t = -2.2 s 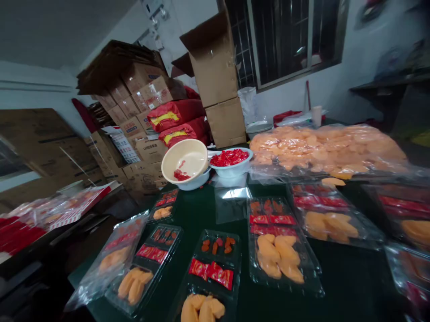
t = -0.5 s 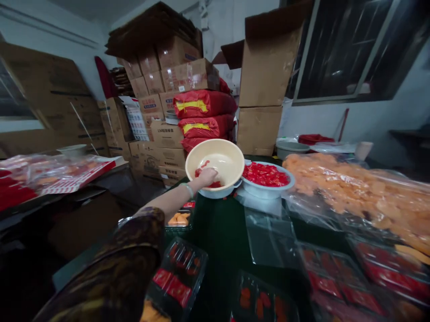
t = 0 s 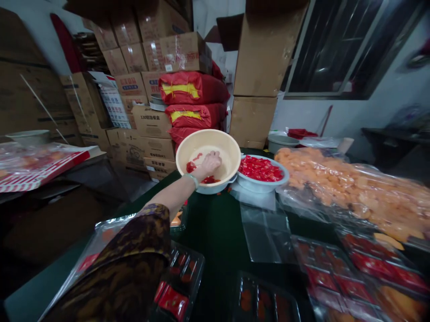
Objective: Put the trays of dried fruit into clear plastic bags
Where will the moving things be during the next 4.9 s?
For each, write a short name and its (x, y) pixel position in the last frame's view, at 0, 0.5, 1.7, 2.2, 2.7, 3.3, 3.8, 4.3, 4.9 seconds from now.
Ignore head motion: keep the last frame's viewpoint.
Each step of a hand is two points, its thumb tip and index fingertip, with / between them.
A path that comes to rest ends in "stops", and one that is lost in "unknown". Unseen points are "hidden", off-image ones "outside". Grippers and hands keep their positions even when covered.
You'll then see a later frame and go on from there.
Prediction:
clear plastic tray lid: (214, 161) (322, 233) hidden hidden hidden hidden hidden hidden outside
left hand: (222, 163)/(221, 159) (288, 221)/(257, 222) outside outside outside outside unknown

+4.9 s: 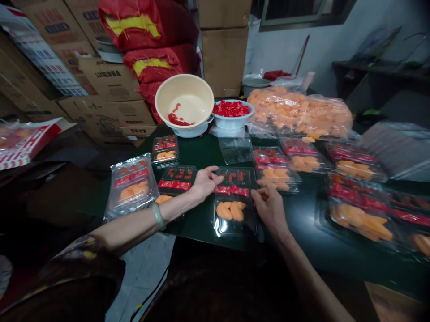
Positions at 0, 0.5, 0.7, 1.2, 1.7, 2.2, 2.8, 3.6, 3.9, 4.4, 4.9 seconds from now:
black tray of dried fruit: (233, 199) (234, 199) (234, 203) (271, 222) (280, 227) (266, 228) (259, 251) (267, 257) (265, 259) (259, 260) (247, 260)
clear plastic tray lid: (234, 201) (234, 199) (234, 203) (271, 223) (280, 229) (266, 230) (259, 250) (266, 256) (264, 257) (258, 257) (247, 258)
clear plastic bag: (236, 149) (236, 149) (236, 149) (236, 149) (235, 147) (225, 151) (233, 172) (239, 178) (238, 178) (238, 184) (238, 192)
left hand: (224, 177)/(220, 169) (228, 190)/(222, 177) (228, 187)/(215, 176) (239, 167)/(237, 165) (231, 164)/(233, 163) (237, 167)/(233, 169) (244, 197)/(235, 201) (238, 191)/(234, 197) (246, 199)/(239, 197) (227, 205)/(219, 208) (216, 214)/(223, 206)
right hand: (252, 190)/(256, 183) (249, 189)/(248, 192) (250, 189)/(247, 193) (285, 203)/(286, 199) (294, 211)/(290, 204) (272, 202)/(264, 197) (261, 219)/(256, 209) (273, 225)/(267, 205) (267, 226)/(260, 204) (265, 233)/(257, 208) (260, 235)/(264, 218)

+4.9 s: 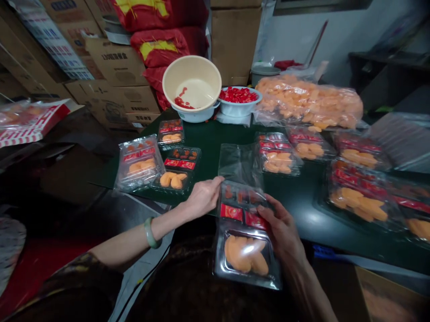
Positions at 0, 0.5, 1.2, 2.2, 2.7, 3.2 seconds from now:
black tray of dried fruit: (245, 231) (234, 220) (224, 169) (214, 138) (214, 138) hidden
clear plastic tray lid: (245, 231) (234, 220) (224, 169) (214, 138) (214, 138) hidden
clear plastic bag: (240, 172) (235, 187) (223, 166) (214, 137) (214, 137) hidden
stack of bagged fruit trays: (139, 163) (139, 163) (139, 163) (143, 165) (138, 148) (217, 141)
left hand: (218, 188)/(225, 182) (205, 214)/(218, 208) (213, 204)/(222, 196) (136, 161)/(128, 165) unknown
right hand: (259, 206)/(264, 195) (256, 234)/(257, 240) (226, 186)/(233, 192) (147, 158)/(156, 154) (149, 141)/(153, 127) (227, 138)/(231, 133)

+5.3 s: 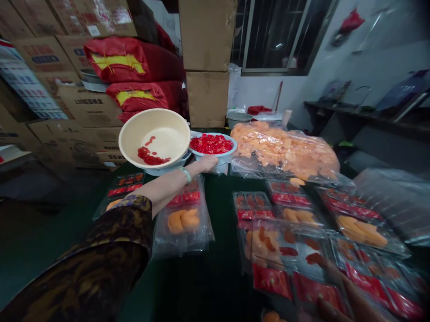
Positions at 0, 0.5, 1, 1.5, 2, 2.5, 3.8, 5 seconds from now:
black tray of dried fruit: hidden hidden (265, 301) outside hidden hidden outside hidden
clear plastic bag: (215, 167) (214, 169) (218, 173) (244, 227) outside outside outside hidden
left hand: (220, 167)/(219, 164) (216, 167)/(215, 165) (223, 169)/(222, 166) (243, 248)/(230, 249) outside outside unknown

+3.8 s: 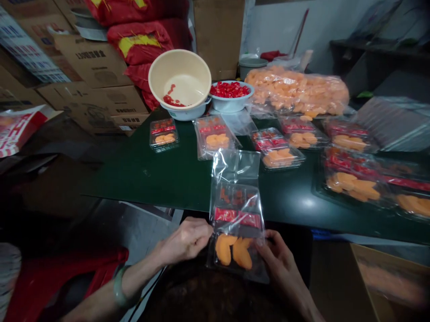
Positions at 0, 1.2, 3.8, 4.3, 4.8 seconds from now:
black tray of dried fruit: (235, 229) (218, 146) (211, 130) stops
clear plastic bag: (235, 204) (217, 146) (211, 130) stops
black tray of dried fruit: (163, 134) (163, 134) (340, 149) (327, 155) (288, 158)
left hand: (206, 237)/(204, 249) (191, 213)/(186, 231) (254, 129)/(251, 129) (255, 109)/(251, 109) (251, 106)/(249, 104)
right hand: (259, 242)/(261, 240) (240, 165)/(252, 174) (360, 131)/(352, 127) (342, 136)/(338, 135) (306, 137)/(297, 138)

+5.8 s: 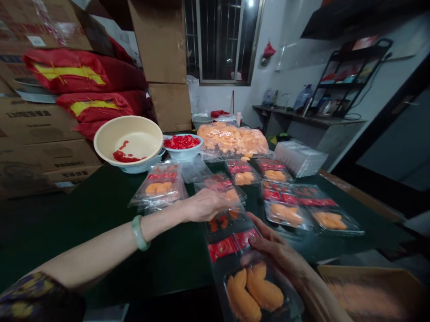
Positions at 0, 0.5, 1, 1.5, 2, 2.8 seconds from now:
black tray of dried fruit: (243, 264) outside outside outside (73, 292) (78, 240)
clear plastic bag: (220, 192) (215, 219) (175, 249) (154, 311) (69, 280) (78, 237)
left hand: (226, 209)/(237, 211) (193, 236)/(188, 241) (159, 294)/(170, 287) outside outside/(62, 320) (68, 283)/(72, 275)
right hand: (251, 238)/(243, 214) (241, 297)/(238, 250) (208, 305)/(221, 264) outside outside/(108, 300) (81, 268)/(79, 271)

